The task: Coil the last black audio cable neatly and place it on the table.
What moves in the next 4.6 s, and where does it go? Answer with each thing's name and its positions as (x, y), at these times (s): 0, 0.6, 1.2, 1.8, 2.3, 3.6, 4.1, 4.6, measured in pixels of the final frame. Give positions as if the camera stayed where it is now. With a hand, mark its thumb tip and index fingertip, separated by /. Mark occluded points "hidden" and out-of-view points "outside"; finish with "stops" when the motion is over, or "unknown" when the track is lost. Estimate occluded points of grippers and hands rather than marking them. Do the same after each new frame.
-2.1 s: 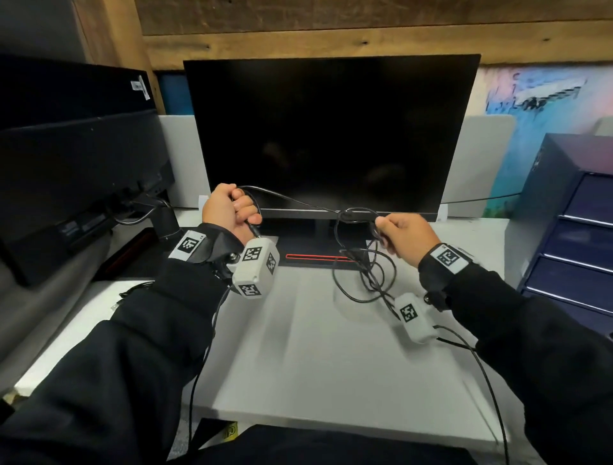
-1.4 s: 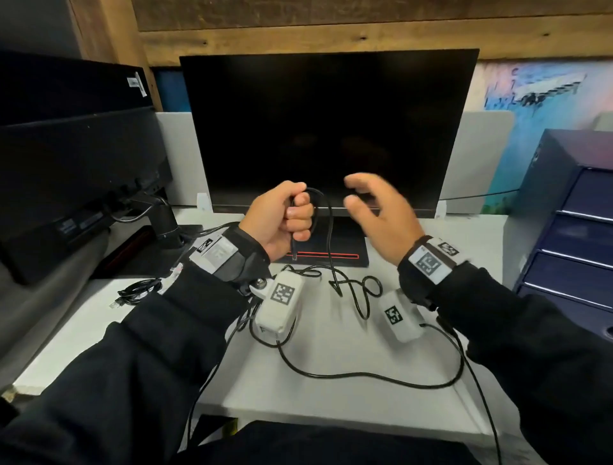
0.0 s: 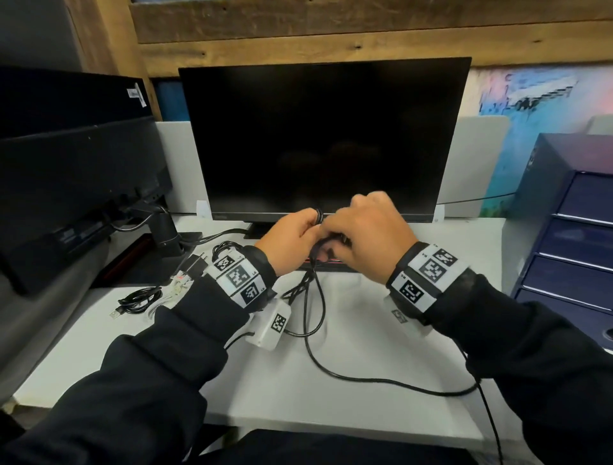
black audio cable: (312, 268) (307, 259) (328, 279) (376, 253) (380, 257) (367, 279) (330, 306) (323, 317)
left hand: (323, 224)/(323, 235) (317, 215)/(305, 234) (319, 219)/(306, 241) (301, 230)/(284, 246) (240, 181)/(234, 197) (306, 208)/(300, 227) (299, 206)/(314, 207) (271, 206)/(277, 200)
right hand: (328, 241)/(322, 239) (331, 216)/(340, 207) (336, 218)/(331, 226) (394, 187)/(385, 208) (387, 247)/(391, 258) (351, 203)/(346, 221) (319, 274)/(310, 273) (313, 290)/(293, 288)

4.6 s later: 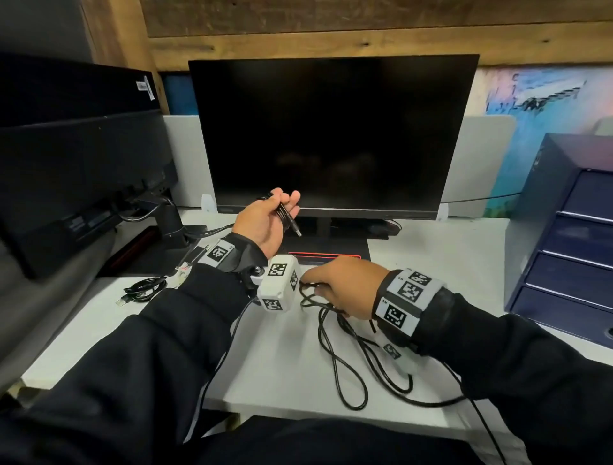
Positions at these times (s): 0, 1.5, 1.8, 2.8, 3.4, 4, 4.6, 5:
black audio cable: (326, 309) (344, 241) (370, 228) (337, 227) (348, 212) (313, 243) (333, 232) (341, 234)
left hand: (276, 199)/(282, 193) (311, 205)/(309, 225) (277, 195)/(277, 212) (316, 204)/(310, 225) (304, 186)/(289, 208) (286, 191)/(290, 193) (335, 212)/(345, 244) (324, 201)/(321, 218)
right hand: (316, 282)/(297, 280) (340, 262)/(332, 233) (375, 234)/(372, 217) (348, 222)/(349, 217) (368, 218)/(366, 233) (323, 272)/(339, 289) (345, 222)/(343, 223) (346, 222)/(329, 209)

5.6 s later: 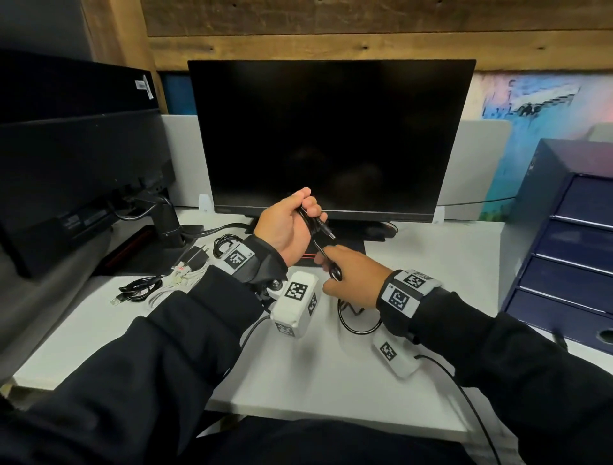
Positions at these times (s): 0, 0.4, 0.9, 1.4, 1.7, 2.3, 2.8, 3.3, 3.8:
black audio cable: (321, 247) (326, 264) (345, 229) (347, 223) (337, 227) (328, 223) (337, 227) (306, 238) (343, 246)
left hand: (301, 195)/(308, 194) (323, 220)/(328, 228) (301, 227)/(309, 224) (242, 204)/(236, 217) (233, 206)/(232, 220) (317, 220)/(304, 232) (319, 201)/(323, 204) (289, 199)/(296, 201) (338, 236)/(335, 252)
right hand: (322, 285)/(315, 265) (330, 253)/(323, 262) (358, 229)/(351, 224) (397, 236)/(399, 235) (392, 248)/(401, 244) (351, 217)/(343, 217) (335, 239)/(330, 250) (320, 268)/(332, 280) (354, 233)/(333, 227)

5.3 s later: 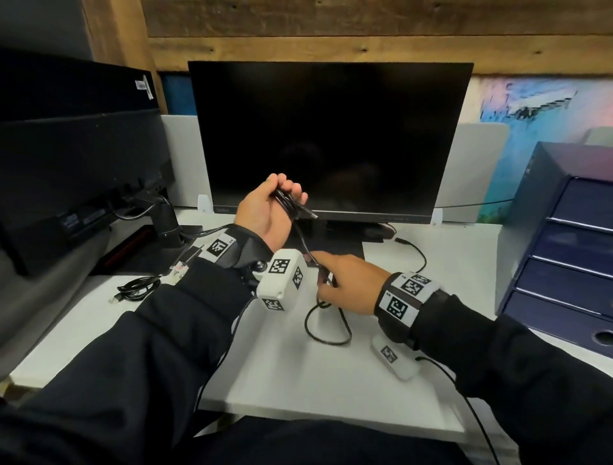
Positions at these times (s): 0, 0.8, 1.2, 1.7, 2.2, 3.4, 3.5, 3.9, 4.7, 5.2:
black audio cable: (301, 235) (329, 231) (344, 215) (336, 232) (313, 252) (311, 233) (316, 240) (339, 232) (325, 222) (287, 194)
left hand: (276, 179)/(284, 183) (332, 234)/(315, 249) (294, 209)/(276, 229) (311, 223)/(297, 246) (316, 223)/(305, 247) (310, 198)/(320, 207) (321, 210)/(323, 225) (338, 234)/(330, 256) (298, 203)/(290, 217) (261, 181)/(254, 193)
right hand: (316, 285)/(304, 262) (339, 226)/(339, 236) (371, 214)/(370, 237) (380, 238)/(387, 250) (322, 231)/(318, 246) (322, 272)/(328, 268) (331, 268)/(328, 263) (341, 235)/(346, 227) (346, 228)/(337, 247) (399, 235)/(401, 251)

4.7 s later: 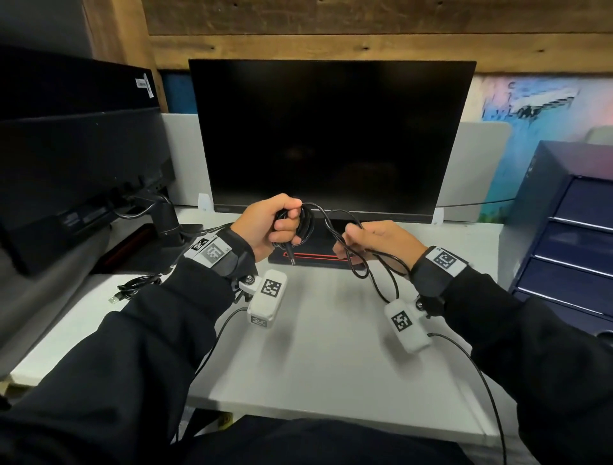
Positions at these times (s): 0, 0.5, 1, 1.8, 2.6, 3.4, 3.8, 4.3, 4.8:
black audio cable: (326, 221) (287, 192) (311, 211) (332, 234) (309, 228) (332, 223) (308, 209) (306, 203) (274, 188)
left hand: (299, 202)/(291, 216) (262, 179)/(255, 192) (289, 190)/(285, 203) (327, 211)/(315, 224) (316, 211)/(319, 225) (329, 196)/(325, 217) (282, 173)/(289, 186) (277, 176)/(283, 187) (215, 172)/(219, 178)
right hand: (347, 227)/(338, 246) (400, 235)/(402, 250) (384, 241)/(385, 236) (369, 200)/(369, 207) (324, 248)/(336, 260) (351, 217)/(349, 218) (329, 243)/(324, 248) (363, 211)/(363, 210) (417, 225)/(411, 225)

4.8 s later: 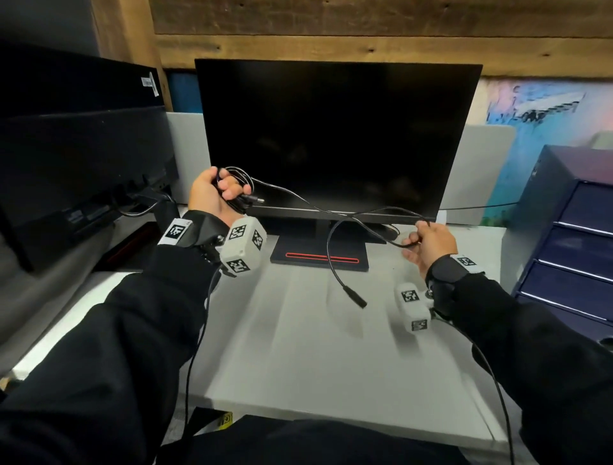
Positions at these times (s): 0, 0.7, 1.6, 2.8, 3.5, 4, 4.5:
black audio cable: (278, 189) (314, 210) (336, 233) (331, 241) (298, 211) (325, 245) (313, 224)
left hand: (220, 172)/(223, 178) (295, 176)/(305, 188) (331, 213)/(337, 237) (331, 223)/(335, 260) (291, 188)/(304, 192) (328, 214)/(329, 262) (311, 181)/(297, 229)
right hand: (420, 227)/(415, 228) (324, 253)/(311, 237) (370, 205)/(363, 206) (348, 217)/(342, 211) (321, 268)/(326, 279) (343, 222)/(341, 220) (323, 218)/(325, 241)

